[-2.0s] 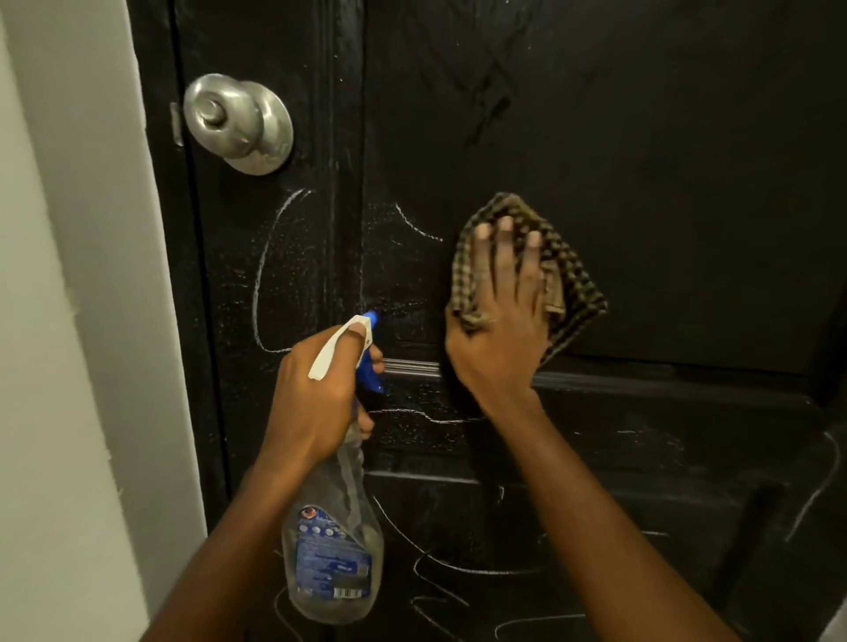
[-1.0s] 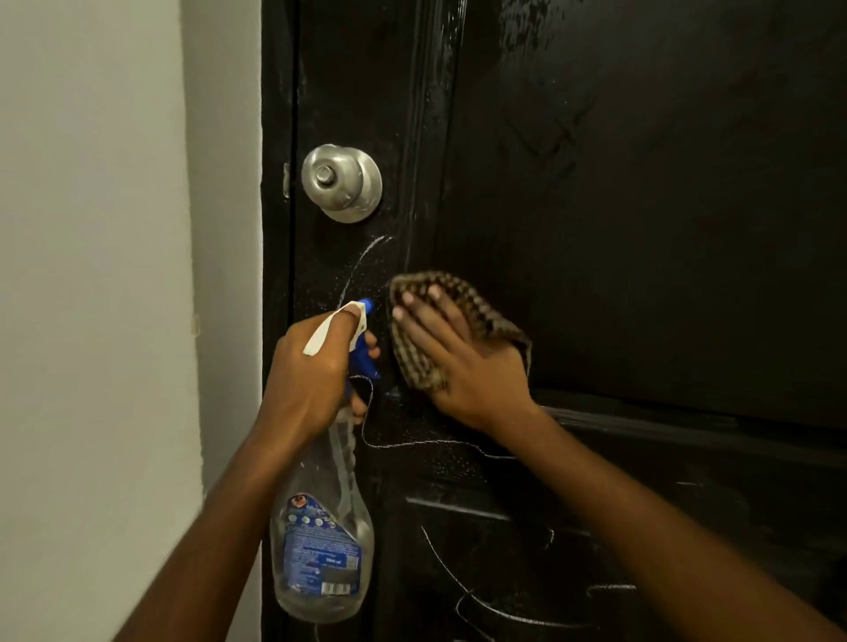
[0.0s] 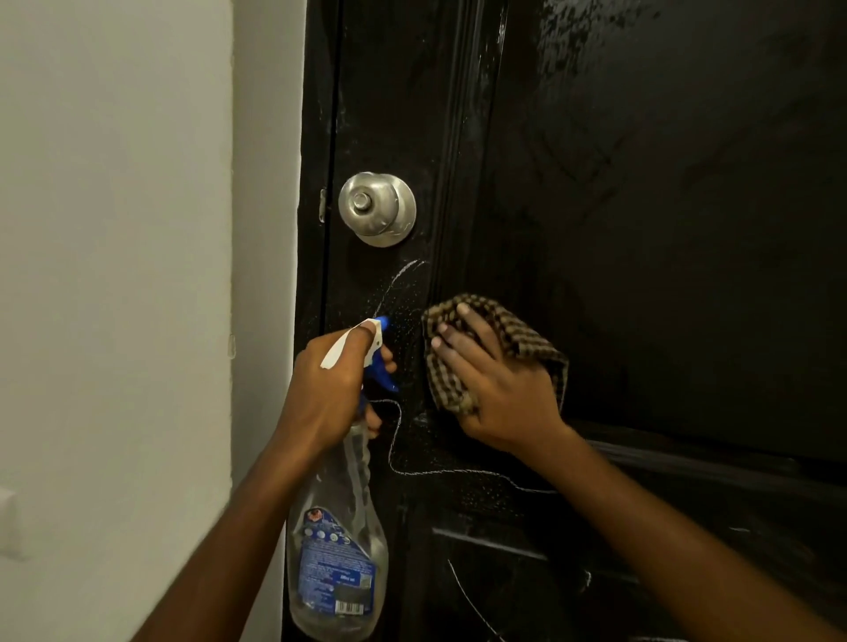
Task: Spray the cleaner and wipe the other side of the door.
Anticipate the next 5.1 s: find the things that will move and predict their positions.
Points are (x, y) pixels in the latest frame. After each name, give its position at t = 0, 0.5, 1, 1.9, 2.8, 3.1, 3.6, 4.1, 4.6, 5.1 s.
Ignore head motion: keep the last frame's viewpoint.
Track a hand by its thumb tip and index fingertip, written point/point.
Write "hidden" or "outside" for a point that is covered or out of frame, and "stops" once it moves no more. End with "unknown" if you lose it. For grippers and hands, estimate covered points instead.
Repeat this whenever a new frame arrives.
clear spray bottle with blue label: (344, 487) (285, 524) (224, 546) (198, 549) (257, 530) (289, 535) (332, 529) (381, 534) (475, 554) (560, 566)
brown checkered cloth: (487, 353) (435, 292) (436, 353) (355, 393) (488, 326) (478, 382) (485, 327) (558, 447) (640, 486) outside
left hand: (364, 324)/(390, 357) (306, 345)/(335, 382) (234, 365)/(267, 394) (204, 362)/(243, 394) (276, 358)/(298, 370) (304, 360)/(332, 381) (352, 364)/(375, 386) (404, 377)/(428, 401) (506, 397)/(524, 436) (593, 418)/(614, 458)
right hand: (453, 388)/(446, 336) (387, 328)/(393, 258) (397, 386)/(397, 319) (330, 433)/(310, 370) (444, 365)/(443, 300) (449, 423)/(440, 366) (444, 356)/(444, 305) (520, 471)/(517, 431) (603, 493)/(604, 448) (832, 514)/(800, 488)

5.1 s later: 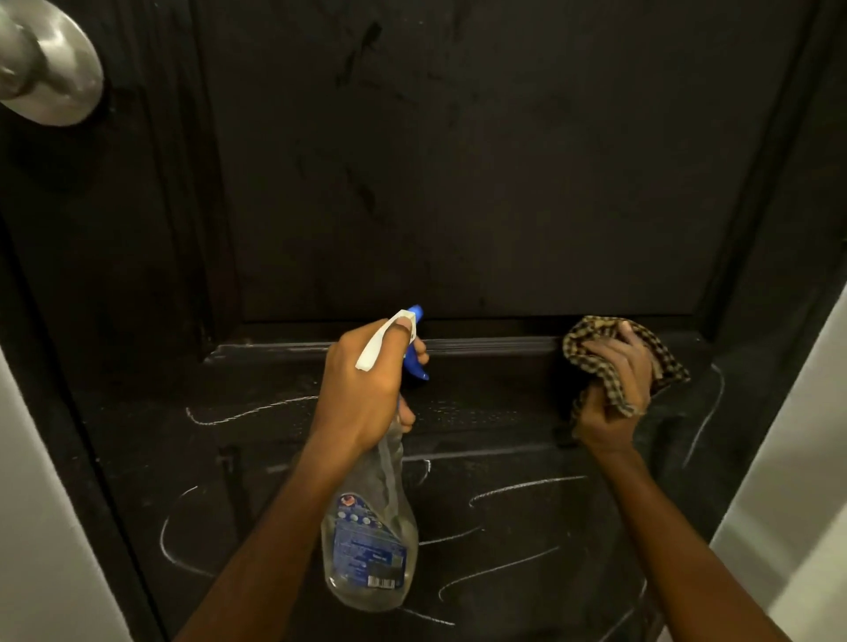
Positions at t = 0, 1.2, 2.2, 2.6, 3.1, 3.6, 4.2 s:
clear spray bottle with blue label: (375, 473) (524, 496) (267, 562) (99, 620) outside outside outside
brown checkered cloth: (619, 363) (724, 416) (459, 390) (291, 402) (359, 397) (216, 466) (152, 466)
left hand: (397, 317)/(424, 353) (566, 354)/(575, 389) (263, 413)/(292, 432) (91, 432)/(130, 434) (62, 457)/(109, 455) outside outside
right hand: (607, 358)/(588, 342) (722, 378)/(736, 404) (397, 391)/(441, 350) (234, 443)/(238, 377) (294, 439)/(312, 368) (191, 513)/(155, 462) (138, 516)/(82, 465)

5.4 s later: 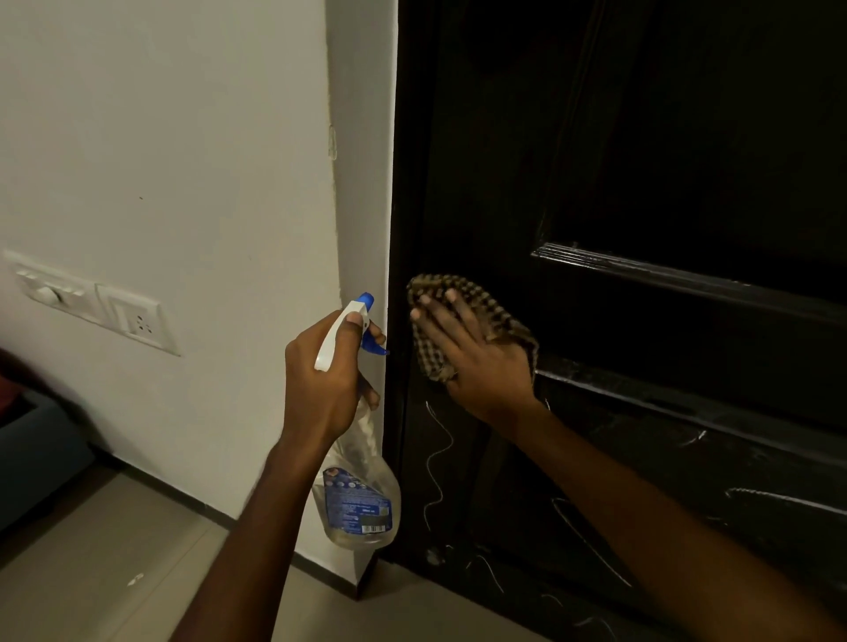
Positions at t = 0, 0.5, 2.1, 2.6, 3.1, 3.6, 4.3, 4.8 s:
clear spray bottle with blue label: (355, 443) (397, 443) (656, 489) (714, 512) (825, 550) (770, 539) (581, 479) (467, 446)
brown checkered cloth: (466, 327) (558, 380) outside outside outside outside outside (632, 346)
left hand: (353, 318)/(367, 330) (406, 321)/(419, 328) (707, 361)/(719, 392) (793, 391)/(791, 422) outside (834, 421)/(837, 443) (597, 347)/(624, 376) (488, 325)/(506, 341)
right hand: (446, 368)/(424, 309) (532, 431)/(527, 354) outside outside unknown

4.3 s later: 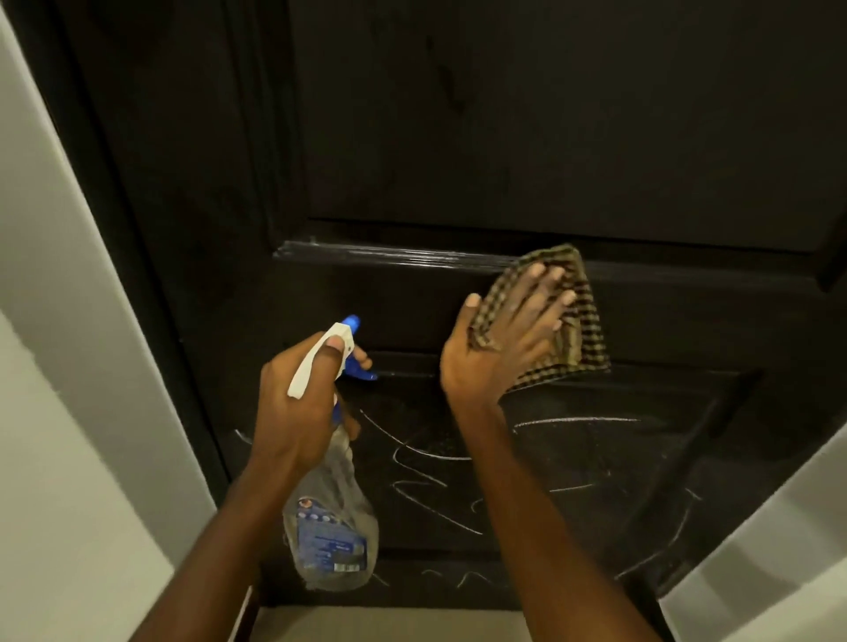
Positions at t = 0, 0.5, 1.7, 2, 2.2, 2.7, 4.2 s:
clear spray bottle with blue label: (332, 471) (210, 477) (303, 517) (337, 579) outside outside (449, 603)
brown checkered cloth: (547, 320) (394, 325) (431, 411) (474, 442) (529, 473) (585, 529) (673, 433)
left hand: (332, 337)/(360, 359) (218, 339)/(238, 353) (315, 411)/(342, 426) (346, 484)/(373, 486) (371, 567)/(394, 556) (442, 597)/(455, 580) (482, 517)/(494, 518)
right hand: (484, 291)/(542, 269) (345, 355)/(357, 290) (400, 425)/(405, 388) (443, 453)/(454, 414) (495, 479)/(512, 447) (565, 538)/(583, 489) (614, 427)/(643, 394)

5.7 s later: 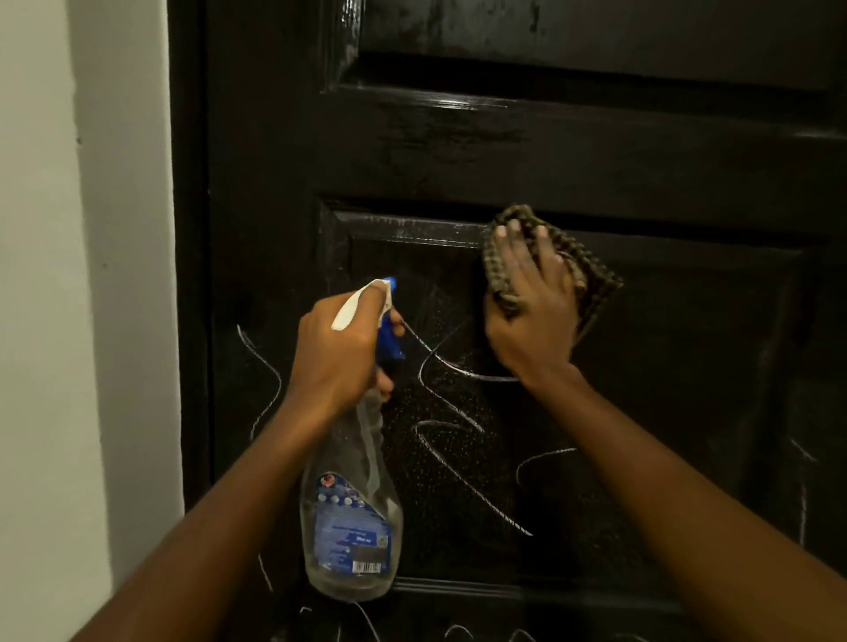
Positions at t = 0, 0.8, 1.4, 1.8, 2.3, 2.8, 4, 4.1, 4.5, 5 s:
clear spray bottle with blue label: (355, 450) (313, 523) (245, 538) (228, 517) (217, 533) (192, 543) outside outside outside outside
brown checkered cloth: (545, 269) (565, 303) (442, 389) (384, 275) (380, 258) (380, 342) (299, 373) (282, 406) (328, 406) (308, 568)
left hand: (377, 281)/(399, 324) (359, 350)/(377, 395) (282, 364)/(310, 402) (260, 336)/(289, 373) (254, 365)/(277, 397) (223, 363)/(251, 394) (197, 483)/(225, 506) (195, 489)/(223, 514) (192, 534)/(217, 555) (154, 573)/(178, 575)
right hand: (489, 289)/(505, 227) (502, 320)/(532, 260) (420, 426)/(399, 375) (353, 313)/(333, 258) (339, 293)/(330, 236) (362, 382)/(333, 336) (266, 415)/(247, 355) (260, 446)/(236, 394) (287, 440)/(285, 381) (295, 607)/(267, 559)

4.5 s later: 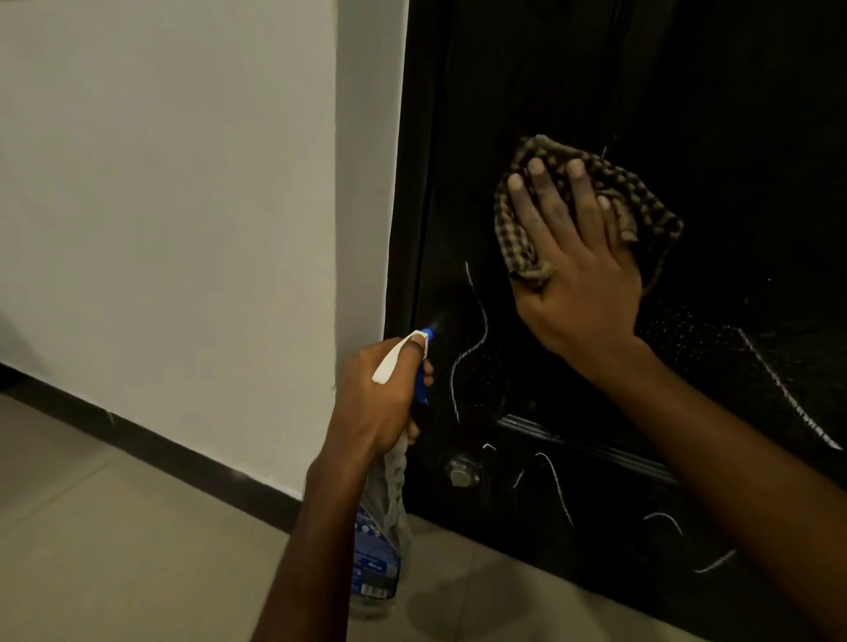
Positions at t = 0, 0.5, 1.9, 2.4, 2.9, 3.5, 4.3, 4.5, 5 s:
clear spray bottle with blue label: (388, 481) (365, 496) (342, 486) (343, 485) (370, 487) (363, 493) (423, 507) (436, 511) (481, 529)
brown checkered cloth: (582, 216) (500, 410) (452, 443) (466, 514) (517, 489) (501, 496) (534, 531) (550, 532) (580, 567)
left hand: (409, 337)/(428, 367) (381, 362)/(393, 375) (350, 365)/(367, 380) (351, 365)/(372, 380) (389, 366)/(404, 389) (387, 370)/(400, 392) (461, 388)/(474, 403) (469, 393)/(485, 409) (509, 407)/(526, 431)
right hand: (517, 257)/(528, 175) (484, 441)/(458, 390) (433, 482)/(413, 436) (452, 531)/(439, 493) (503, 529)/(476, 463) (492, 533)/(467, 474) (529, 560)/(509, 511) (552, 582)/(523, 514) (595, 618)/(546, 553)

